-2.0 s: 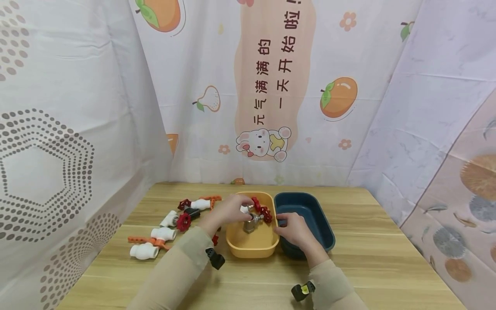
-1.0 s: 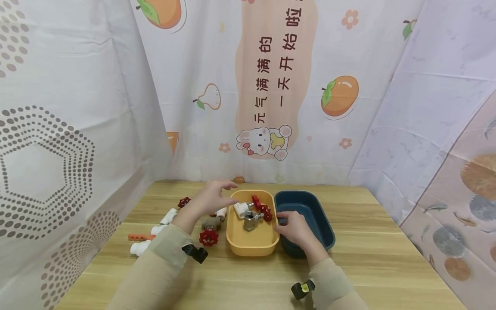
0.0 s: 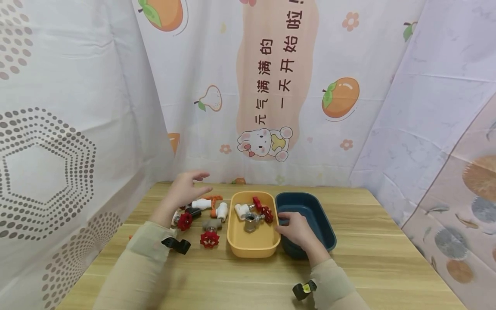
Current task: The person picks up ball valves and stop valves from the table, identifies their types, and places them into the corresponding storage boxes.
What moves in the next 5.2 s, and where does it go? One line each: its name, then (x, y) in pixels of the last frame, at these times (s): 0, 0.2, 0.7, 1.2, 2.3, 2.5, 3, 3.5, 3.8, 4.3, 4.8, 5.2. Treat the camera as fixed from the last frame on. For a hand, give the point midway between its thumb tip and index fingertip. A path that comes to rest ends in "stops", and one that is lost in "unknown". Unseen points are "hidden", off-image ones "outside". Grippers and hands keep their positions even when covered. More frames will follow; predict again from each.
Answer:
left hand: (208, 182) (203, 180) (192, 180) (184, 183) (179, 199) (179, 202) (179, 209) (179, 215) (179, 216) unknown

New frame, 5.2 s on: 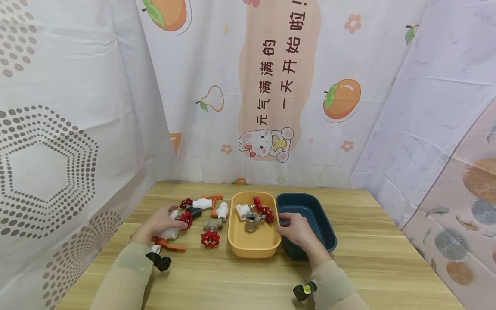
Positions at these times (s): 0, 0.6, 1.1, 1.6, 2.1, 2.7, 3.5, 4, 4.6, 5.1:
white stop valve with red handwheel: (179, 218) (179, 216) (182, 211) (189, 208) (197, 205) (210, 205) (226, 208) (237, 205) (248, 197) (251, 195)
left hand: (179, 218) (179, 217) (181, 212) (187, 207) (195, 205) (208, 204) (226, 207) (237, 204) (246, 196) (250, 194)

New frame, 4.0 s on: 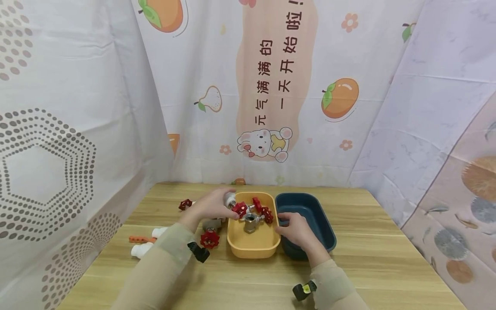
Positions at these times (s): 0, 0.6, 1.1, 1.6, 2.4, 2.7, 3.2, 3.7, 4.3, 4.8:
white stop valve with red handwheel: (236, 205) (246, 197) (250, 195) (253, 196) (247, 206) stops
left hand: (236, 205) (245, 196) (249, 194) (253, 196) (255, 192) (254, 192) (255, 189) (249, 186) (237, 181) (225, 180)

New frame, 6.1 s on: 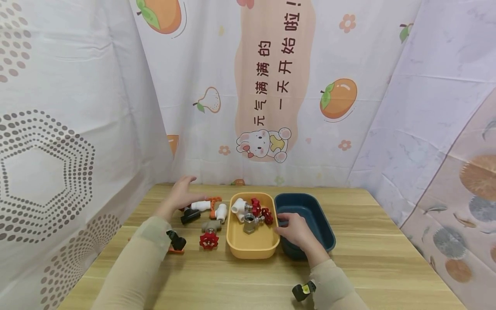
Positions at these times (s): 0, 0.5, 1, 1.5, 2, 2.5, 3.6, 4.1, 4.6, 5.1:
black stop valve with red handwheel: (189, 214) (189, 214) (189, 214) (189, 214) (188, 211) (188, 211) (186, 209) (188, 205) (191, 200) (196, 196)
left hand: (199, 187) (194, 194) (191, 202) (191, 208) (189, 213) (188, 213) (184, 211) (186, 205) (190, 200) (196, 196)

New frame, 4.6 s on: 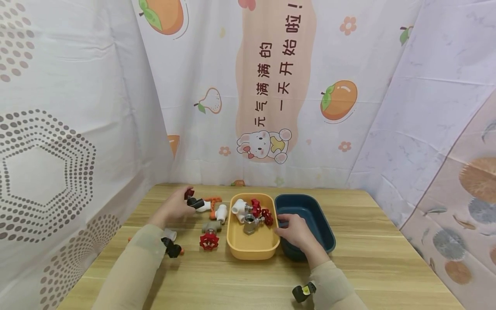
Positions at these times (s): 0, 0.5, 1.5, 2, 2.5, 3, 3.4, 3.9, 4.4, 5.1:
black stop valve with red handwheel: (193, 200) (198, 196) (216, 197) (226, 203) (232, 208) (237, 214) (239, 219) (241, 225) (242, 227) (249, 235)
left hand: (191, 200) (196, 197) (217, 197) (226, 201) (233, 207) (238, 213) (239, 218) (242, 225) (243, 227) (243, 222)

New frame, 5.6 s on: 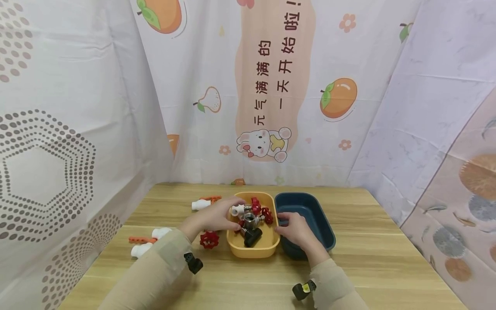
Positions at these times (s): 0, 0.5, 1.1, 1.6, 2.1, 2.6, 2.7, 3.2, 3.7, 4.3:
left hand: (242, 217) (237, 208) (228, 205) (220, 208) (216, 213) (213, 220) (213, 221) (211, 227) (211, 230) (211, 232)

